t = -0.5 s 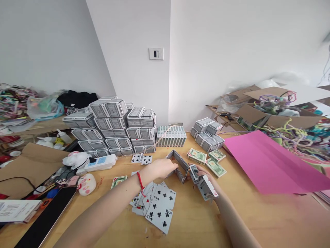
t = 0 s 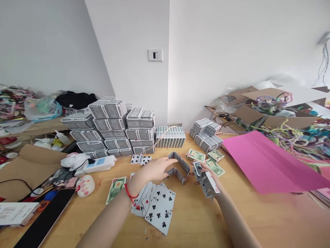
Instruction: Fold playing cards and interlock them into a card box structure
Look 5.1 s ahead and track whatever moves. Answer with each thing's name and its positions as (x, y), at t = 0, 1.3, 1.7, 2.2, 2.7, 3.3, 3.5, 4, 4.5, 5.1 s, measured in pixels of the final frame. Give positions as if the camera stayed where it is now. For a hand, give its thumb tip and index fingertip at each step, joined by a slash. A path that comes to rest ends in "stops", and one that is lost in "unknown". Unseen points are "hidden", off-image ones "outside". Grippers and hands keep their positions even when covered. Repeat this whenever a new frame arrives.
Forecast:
L-shaped playing-card box lid: (205, 180) (172, 152) (176, 150) (175, 159) stops
left hand: (166, 172)/(178, 162) (161, 146)/(150, 134) (166, 152)/(163, 143) (168, 163)/(166, 154) (166, 161)/(166, 156) (166, 163)/(169, 158) (167, 165)/(170, 161) (168, 168)/(169, 165) stops
right hand: (200, 169)/(194, 162) (177, 159)/(192, 139) (183, 161)/(188, 144) (183, 165)/(185, 159) (184, 160)/(187, 158) (184, 163)/(184, 160) stops

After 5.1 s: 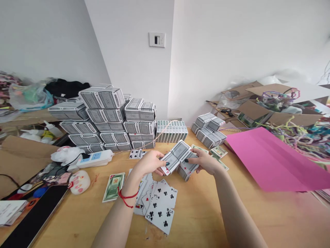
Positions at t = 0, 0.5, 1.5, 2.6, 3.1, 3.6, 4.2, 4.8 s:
left hand: (170, 165)/(169, 163) (169, 165)/(169, 163) (166, 165)/(167, 161) (167, 164)/(169, 161) (167, 166)/(169, 161) (167, 167)/(169, 162) (164, 160)/(167, 158) (171, 174)/(170, 148)
right hand: (187, 161)/(186, 155) (188, 162)/(186, 155) (187, 163)/(184, 159) stops

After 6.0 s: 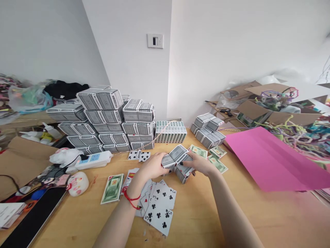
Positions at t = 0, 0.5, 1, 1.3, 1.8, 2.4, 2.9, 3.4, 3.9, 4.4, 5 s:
left hand: (168, 171)/(170, 156) (164, 172)/(167, 156) (169, 173)/(168, 158) (164, 175)/(169, 153) (164, 174)/(161, 162) (167, 175)/(168, 156) (167, 171)/(169, 156) (166, 173)/(167, 158) (167, 166)/(168, 160) (166, 166)/(168, 155) (165, 170)/(168, 151)
right hand: (183, 164)/(181, 162) (183, 166)/(180, 162) (184, 165)/(181, 161) (184, 165)/(181, 161) (183, 166)/(181, 163) (183, 166)/(182, 164) (183, 166)/(182, 164) (183, 166)/(182, 164) (183, 166)/(180, 163) (188, 164)/(187, 158) (186, 164)/(187, 158)

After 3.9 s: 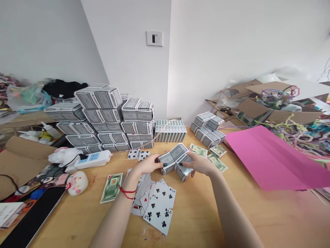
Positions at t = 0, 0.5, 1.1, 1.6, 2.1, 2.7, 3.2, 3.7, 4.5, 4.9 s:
L-shaped playing-card box lid: (176, 158) (177, 159) (177, 158) (174, 153) (174, 153) (174, 154) (172, 153) stops
left hand: (167, 165)/(168, 159) (166, 165)/(168, 154) (165, 169)/(168, 150) (162, 166)/(167, 149) (170, 175)/(171, 150) (172, 175)/(173, 152) (173, 172)/(173, 152) stops
right hand: (182, 165)/(180, 162) (188, 163)/(187, 157) (186, 163)/(187, 157) (180, 166)/(179, 151) (181, 167)/(180, 155) (181, 168)/(181, 158) (179, 167)/(179, 154) stops

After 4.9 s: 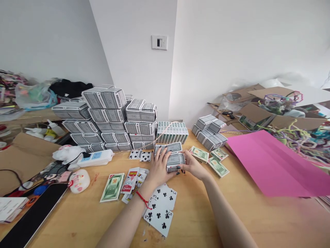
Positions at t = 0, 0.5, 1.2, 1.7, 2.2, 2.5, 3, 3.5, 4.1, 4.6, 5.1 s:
left hand: (176, 173)/(172, 153) (175, 174)/(171, 153) (175, 174)/(171, 153) (172, 167)/(171, 152) (172, 169)/(172, 152) (175, 170)/(171, 152) (171, 166)/(171, 152) stops

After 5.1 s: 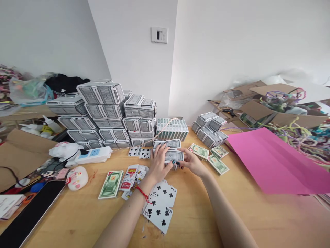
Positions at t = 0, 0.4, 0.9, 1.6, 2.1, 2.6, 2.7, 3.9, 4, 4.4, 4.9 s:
left hand: (171, 162)/(171, 149) (175, 167)/(168, 149) (176, 165)/(165, 147) (176, 167)/(172, 148) (176, 166)/(169, 148) (173, 168)/(171, 151) (171, 169)/(173, 152) (166, 167)/(168, 148) (170, 168)/(167, 148) (165, 169)/(167, 155) (165, 165)/(166, 155)
right hand: (178, 162)/(177, 151) (179, 163)/(177, 152) (179, 163)/(179, 153) (178, 163)/(179, 153) (178, 163)/(179, 155) (187, 148)/(184, 153) (189, 147)/(187, 152) (185, 159)/(181, 150) (185, 158)/(180, 151) (183, 159)/(180, 155) (180, 161)/(178, 164)

